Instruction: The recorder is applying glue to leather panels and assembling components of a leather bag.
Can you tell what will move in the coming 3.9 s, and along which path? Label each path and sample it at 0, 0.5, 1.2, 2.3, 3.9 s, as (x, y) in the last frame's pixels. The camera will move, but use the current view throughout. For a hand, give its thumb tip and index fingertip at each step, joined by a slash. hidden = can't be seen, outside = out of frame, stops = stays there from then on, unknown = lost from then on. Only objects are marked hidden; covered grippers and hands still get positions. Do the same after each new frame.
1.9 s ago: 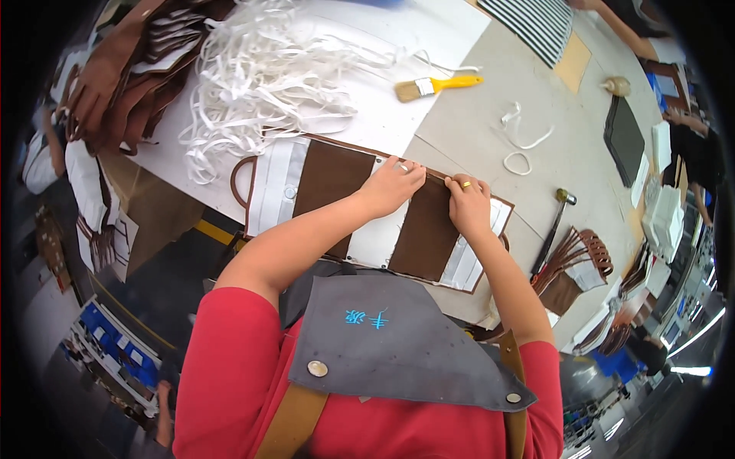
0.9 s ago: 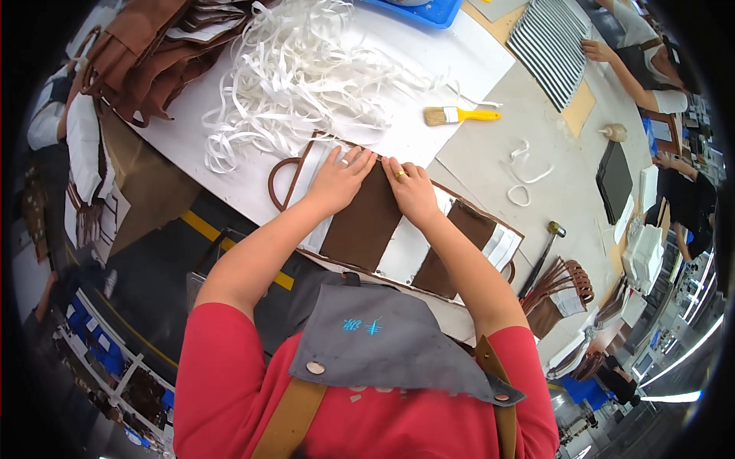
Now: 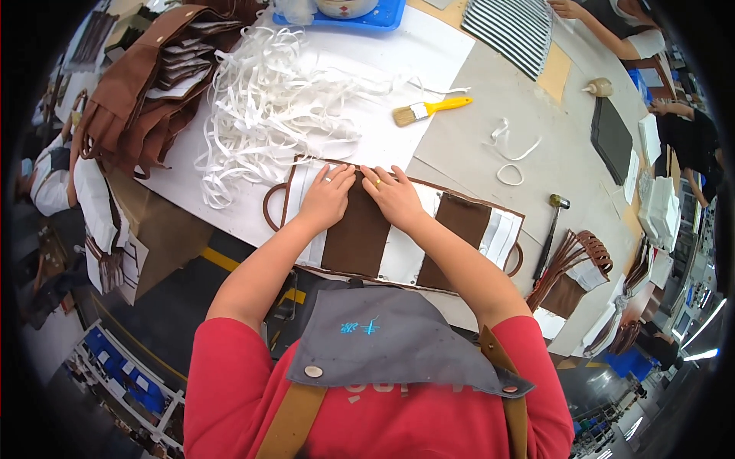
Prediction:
left hand: (343, 194)/(352, 178) (405, 215)/(417, 203) (407, 195)/(426, 175) (403, 184)/(421, 164) (400, 194)/(414, 171)
right hand: (380, 192)/(369, 179) (455, 223)/(455, 206) (456, 209)/(458, 194) (492, 324)/(506, 314) (427, 192)/(427, 178)

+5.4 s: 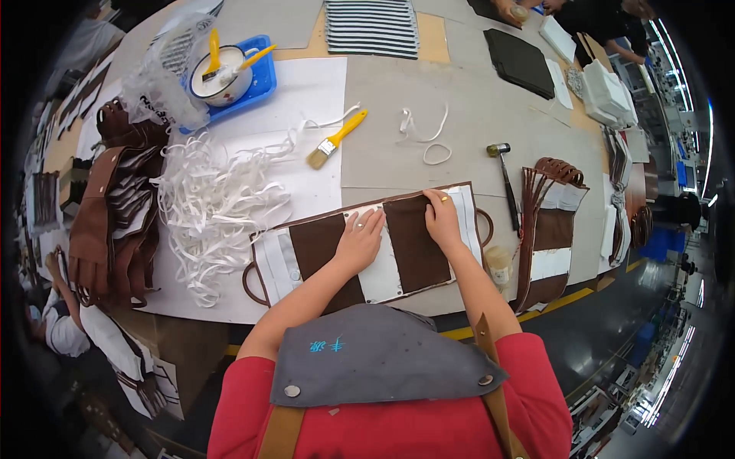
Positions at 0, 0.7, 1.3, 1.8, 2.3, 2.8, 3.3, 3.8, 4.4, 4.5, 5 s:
brown leather bag panel with white lining strips and handles: (373, 255) (378, 254) (373, 259) (348, 260) (365, 252) stops
left hand: (378, 237)/(381, 216) (396, 227)/(397, 204) (166, 208)/(156, 198) (133, 162)/(128, 158) (126, 159)/(128, 159) (127, 163)/(128, 167) (129, 171)/(127, 175) (132, 153)/(131, 155) stops
right hand: (428, 206)/(425, 193) (414, 216)/(408, 200) (335, 209)/(337, 208) (244, 236)/(250, 234) (261, 246)/(267, 244) (260, 249)/(266, 248) (260, 248)/(267, 248) (249, 245)/(256, 244) (154, 174)/(158, 176) (145, 158)/(146, 163) (135, 156)/(138, 161)

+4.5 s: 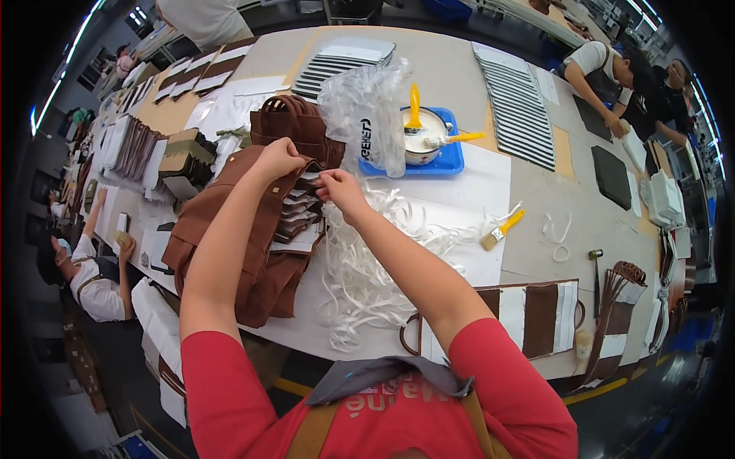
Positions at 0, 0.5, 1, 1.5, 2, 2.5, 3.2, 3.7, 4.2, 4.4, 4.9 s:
left hand: (301, 163)/(293, 160) (299, 167)/(294, 161) (298, 165)/(292, 159) (299, 172)/(288, 164) (294, 170)/(288, 166) (294, 168)/(285, 163) (294, 167)/(288, 162) (299, 170)/(293, 170) (365, 300)/(363, 296) (382, 326)/(380, 323) (412, 361)/(412, 355)
right hand: (322, 176)/(318, 180) (304, 167)/(304, 173) (302, 169)/(301, 173) (305, 166)/(302, 172) (303, 167)/(303, 172) (297, 171)/(299, 177) (300, 173)/(302, 178) (336, 192)/(335, 195) (382, 223)/(381, 225) (397, 244)/(396, 247) (415, 302)/(414, 306)

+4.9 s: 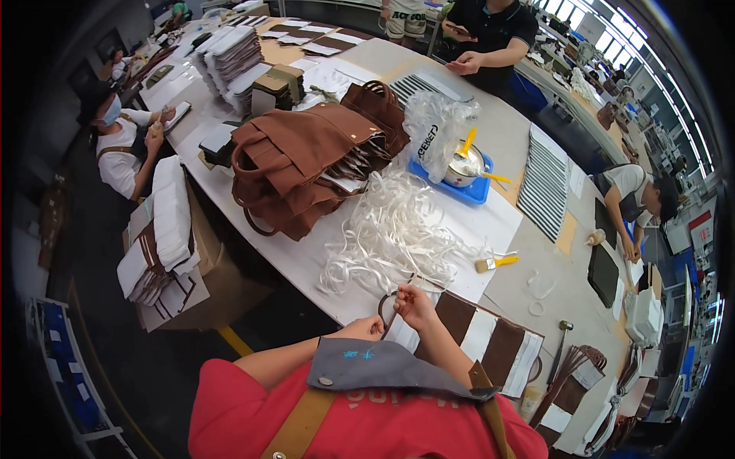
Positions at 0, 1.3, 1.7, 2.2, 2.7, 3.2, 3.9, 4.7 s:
left hand: (377, 337)/(379, 332) (385, 347)/(382, 343) (386, 347)/(383, 344) (388, 349)/(382, 348) (385, 352)/(381, 350) (390, 370)/(386, 369) (426, 376)/(422, 374) (478, 310)/(486, 308)
right hand: (403, 285)/(401, 288) (394, 321)/(394, 325) (393, 325)/(391, 329) (383, 337)/(380, 342) (383, 343)/(380, 347) (405, 374)/(401, 375) (435, 391)/(434, 390) (489, 333)/(491, 319)

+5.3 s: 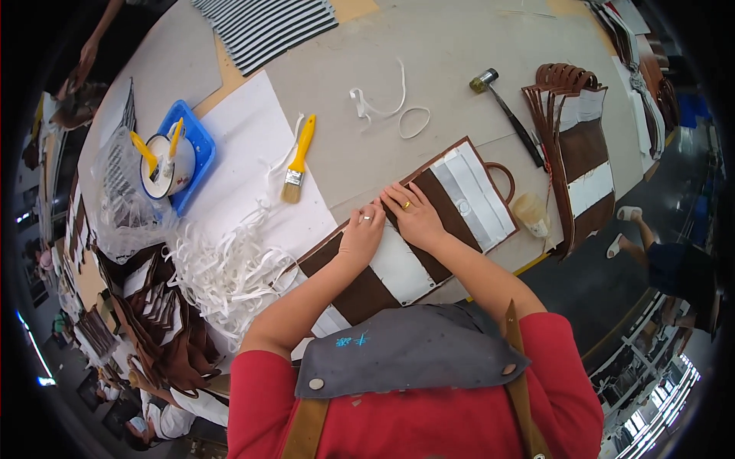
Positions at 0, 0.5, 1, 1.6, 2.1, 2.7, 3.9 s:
brown leather bag panel with white lining strips and handles: (396, 259) (396, 258) (382, 244) (393, 249) stops
left hand: (371, 225)/(377, 202) (369, 222)/(375, 196) (398, 277)/(406, 258) (427, 210)/(417, 179) (425, 208)/(420, 185) (423, 233)/(431, 218) (452, 193)/(438, 159)
right hand: (402, 211)/(385, 194) (400, 210)/(384, 194) (422, 265)/(411, 252) (435, 183)/(422, 171) (472, 178)/(467, 167) (528, 186)/(528, 174) (461, 170)/(450, 160)

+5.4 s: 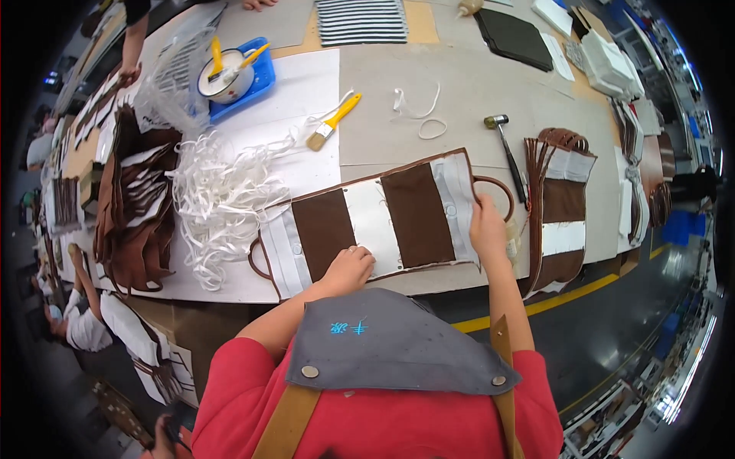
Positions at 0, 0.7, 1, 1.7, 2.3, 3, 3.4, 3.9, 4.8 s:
brown leather bag panel with white lining strips and handles: (373, 227) (439, 211) (439, 207) (438, 205) (437, 207) (439, 206) (437, 206) (427, 201) (394, 191)
left hand: (370, 270)/(372, 263) (352, 254)/(355, 250) (332, 216)/(332, 201) (340, 213)/(338, 194) (314, 244)/(307, 225) (321, 249)/(324, 251) (312, 227)/(315, 229) (293, 231)/(297, 232) (376, 268)/(382, 242)
right hand: (479, 206)/(480, 199) (435, 218)/(433, 212) (371, 194)/(366, 190) (369, 197)/(361, 192) (422, 260)/(418, 254) (416, 287)/(416, 283) (438, 270)/(434, 265) (429, 239)/(419, 244) (411, 257)/(408, 236)

